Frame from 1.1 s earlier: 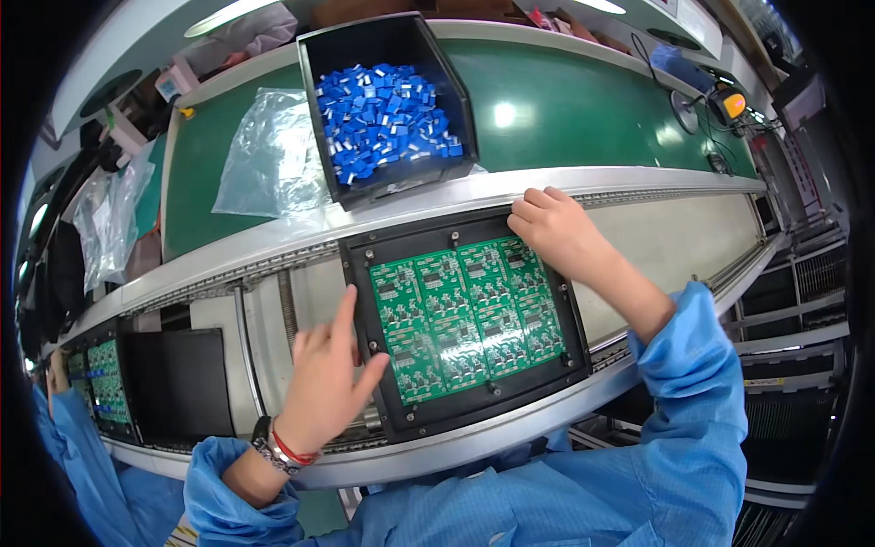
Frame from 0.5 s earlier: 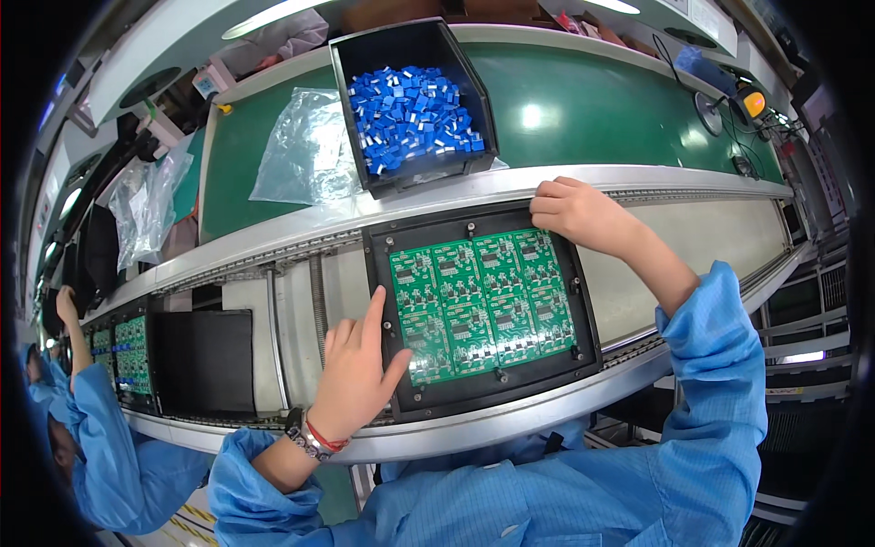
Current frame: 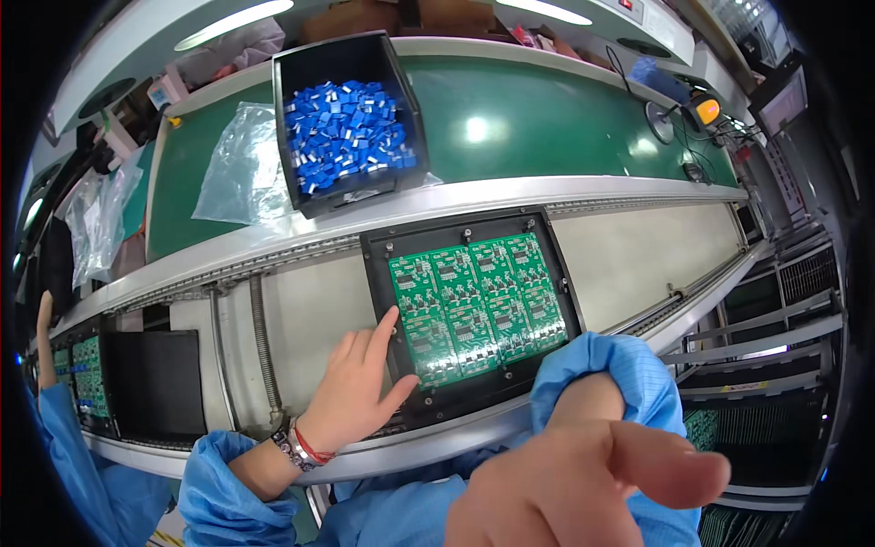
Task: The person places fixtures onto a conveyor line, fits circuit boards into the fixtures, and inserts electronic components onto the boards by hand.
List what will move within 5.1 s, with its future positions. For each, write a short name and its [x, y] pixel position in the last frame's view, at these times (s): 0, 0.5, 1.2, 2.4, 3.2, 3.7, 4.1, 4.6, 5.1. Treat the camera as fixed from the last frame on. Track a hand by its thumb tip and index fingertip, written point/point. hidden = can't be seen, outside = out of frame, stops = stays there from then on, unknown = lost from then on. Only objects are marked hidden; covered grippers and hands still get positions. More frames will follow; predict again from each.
small blue electronic component: hidden hidden hidden hidden [461, 257] [457, 255] [455, 282] [446, 286] [435, 291]
left hand: [408, 380]/[390, 306] [409, 367]/[391, 299] [409, 362]/[410, 301] [355, 135]/[344, 130] [402, 309]/[407, 295] [389, 311]/[392, 297] [396, 302]/[406, 294] [385, 253]/[402, 227] [365, 181]/[363, 178]
right hand: [740, 342]/[641, 519] [768, 394]/[630, 532] [753, 411]/[582, 506] [379, 114]/[386, 112] [452, 274]/[449, 266] [457, 267]/[449, 261] [466, 288]/[449, 283] [457, 295]/[448, 278] [442, 254]/[416, 230]

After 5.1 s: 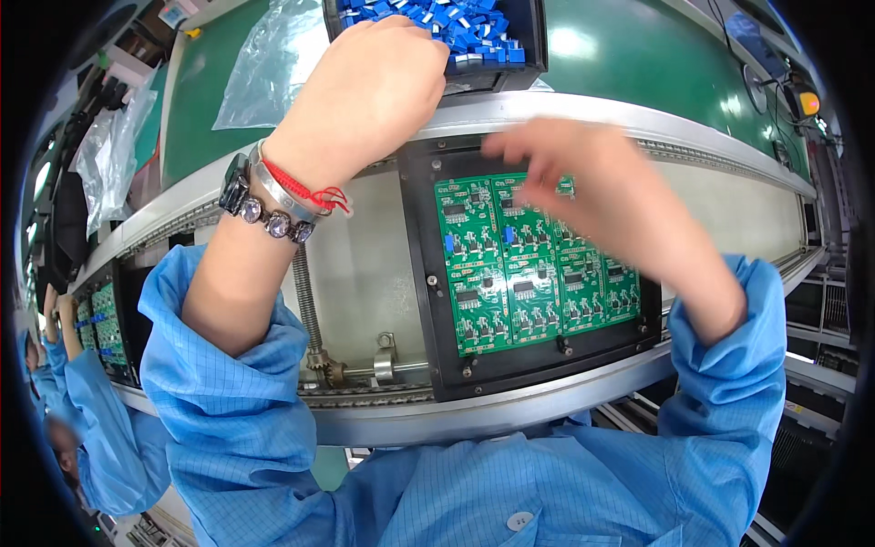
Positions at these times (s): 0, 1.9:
left hand: [427, 75]/[424, 72] [439, 355]/[454, 345]
right hand: [528, 188]/[498, 150] [541, 326]/[533, 307]

